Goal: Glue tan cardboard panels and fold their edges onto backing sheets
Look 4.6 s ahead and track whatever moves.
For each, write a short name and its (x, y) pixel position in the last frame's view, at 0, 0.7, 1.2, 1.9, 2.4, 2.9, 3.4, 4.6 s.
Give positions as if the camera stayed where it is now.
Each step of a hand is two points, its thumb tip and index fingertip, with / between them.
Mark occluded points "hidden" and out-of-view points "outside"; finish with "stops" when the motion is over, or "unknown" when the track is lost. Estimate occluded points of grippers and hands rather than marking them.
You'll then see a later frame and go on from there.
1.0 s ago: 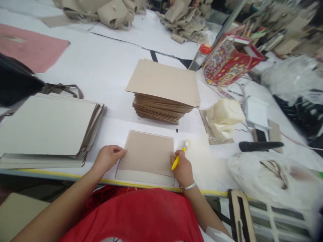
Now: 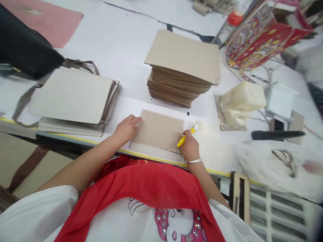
yellow glue brush: (187, 136) (197, 118) (167, 110) (238, 146) (215, 136) (206, 125) (262, 147) (203, 135)
left hand: (138, 127)/(142, 123) (155, 140)/(156, 129) (157, 143)/(156, 129) (162, 144)/(167, 136) (168, 147)/(172, 140) (178, 144)/(179, 140) (186, 138)/(187, 136) (159, 125)/(154, 129)
right hand: (182, 137)/(183, 135) (205, 111)/(190, 114) (164, 108)/(165, 112) (232, 140)/(228, 134) (208, 138)/(207, 136) (209, 118)/(196, 121) (259, 142)/(249, 134) (192, 135)/(196, 132)

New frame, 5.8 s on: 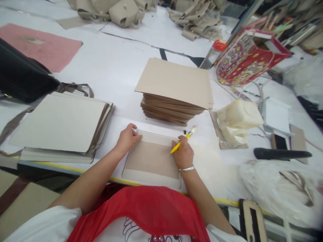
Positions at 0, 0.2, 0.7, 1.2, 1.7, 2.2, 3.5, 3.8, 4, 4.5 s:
yellow glue brush: (183, 141) (182, 141) (188, 139) (187, 152) (187, 171) (190, 170) (199, 46) (252, 44) (226, 87) outside
light grey backing sheet: (60, 122) (60, 122) (60, 122) (60, 122) (75, 157) (156, 161) (157, 157) stops
tan cardboard panel: (175, 83) (175, 83) (175, 83) (175, 83) (175, 83) (175, 83) (175, 83) (175, 83) (175, 83) (185, 85)
left hand: (141, 136)/(138, 129) (141, 136)/(138, 129) (137, 134)/(134, 126) (119, 151)/(116, 132) (105, 181)/(112, 175) (163, 196)/(166, 184) (190, 105)/(189, 99) (190, 104)/(189, 99) (191, 105)/(188, 98) (188, 110)/(190, 96)
right hand: (175, 142)/(179, 138) (176, 142)/(179, 137) (177, 142)/(183, 135) (176, 155)/(177, 146) (177, 173)/(178, 165) (180, 173)/(182, 164) (194, 43)/(196, 50) (229, 54)/(229, 54) (219, 89)/(213, 86) outside

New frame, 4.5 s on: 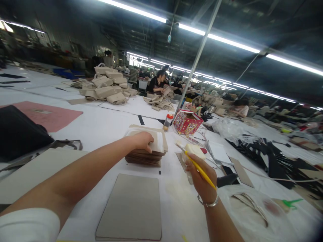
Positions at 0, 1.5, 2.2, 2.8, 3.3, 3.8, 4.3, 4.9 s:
yellow glue brush: (197, 167) (167, 188) (163, 204) (162, 199) (163, 199) (163, 199) (159, 198) (146, 174)
tan cardboard panel: (149, 138) (128, 164) (131, 199) (132, 196) (133, 195) (133, 195) (132, 195) (133, 200)
left hand: (151, 152)/(152, 144) (113, 185)/(110, 174) (107, 198)/(106, 208) (111, 194)/(104, 205) (112, 194)/(105, 205) (114, 196)/(105, 206) (111, 196)/(103, 203) (133, 207)/(133, 196)
right hand: (188, 162)/(187, 154) (157, 185)/(161, 184) (155, 203)/(158, 204) (154, 200)/(157, 199) (155, 199)/(158, 200) (156, 200)/(158, 199) (152, 201)/(156, 196) (145, 170)/(141, 172)

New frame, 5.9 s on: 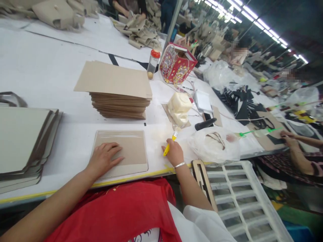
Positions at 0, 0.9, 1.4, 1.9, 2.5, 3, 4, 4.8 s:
yellow glue brush: (171, 142) (158, 137) (148, 137) (142, 127) (142, 128) (138, 137) (146, 147) (152, 149)
thin translucent strip: hidden (136, 137) (116, 139) (112, 131) (114, 131) (122, 133) (122, 133) hidden
light grey backing sheet: (18, 136) (18, 136) (18, 136) (18, 136) (18, 136) (18, 136) (71, 157) (126, 148)
left hand: (122, 157)/(121, 149) (131, 147)/(125, 130) (105, 140)/(105, 144) (100, 134)/(97, 139) (101, 133)/(98, 139) (113, 143)/(112, 134) (98, 179)/(107, 170) (107, 177)/(109, 156)
right hand: (166, 145)/(168, 141) (152, 139)/(152, 135) (141, 139)/(143, 134) (135, 131)/(138, 126) (136, 131)/(138, 126) (139, 140)/(135, 134) (138, 150)/(139, 143) (146, 153)/(147, 145)

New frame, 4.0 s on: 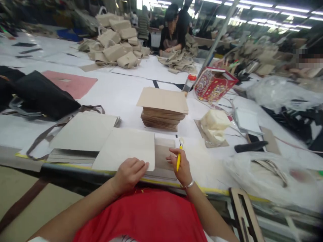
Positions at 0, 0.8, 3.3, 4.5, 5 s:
yellow glue brush: (179, 155) (183, 161) hidden (194, 81) (212, 97)
light grey backing sheet: (126, 149) (160, 154) (151, 168) stops
left hand: (142, 170)/(148, 165) (142, 174)/(146, 157) (165, 111)/(167, 109) (168, 109)/(165, 108) (169, 109)/(165, 108)
right hand: (171, 156)/(172, 150) (176, 162)/(178, 156) unknown

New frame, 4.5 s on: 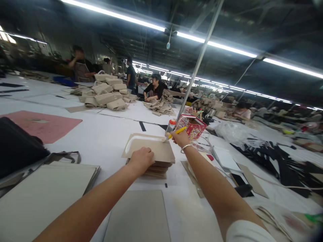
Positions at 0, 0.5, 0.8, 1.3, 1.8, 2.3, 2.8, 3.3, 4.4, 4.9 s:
yellow glue brush: (175, 133) (193, 153) (206, 163) (182, 207) (181, 237) (172, 218) (169, 216) (169, 215) (167, 213) (183, 207)
tan cardboard panel: (149, 147) (148, 148) (154, 135) (132, 187) (137, 226) (136, 221) (135, 219) (136, 218) (136, 216) (139, 220)
left hand: (154, 161)/(151, 158) (155, 161)/(151, 159) (144, 147)/(145, 147) (126, 226)/(122, 208) outside/(114, 240) (107, 234)/outside (107, 229)/outside (111, 230)/outside (108, 230)/outside (113, 220)/(103, 228)
right hand: (171, 134)/(172, 137) (188, 149)/(187, 153) (201, 160)/(197, 153) (170, 206)/(173, 201) (168, 237)/(173, 232) (162, 220)/(166, 219) (160, 218)/(163, 216) (162, 218)/(163, 217) (159, 218)/(161, 214) (173, 204)/(175, 195)

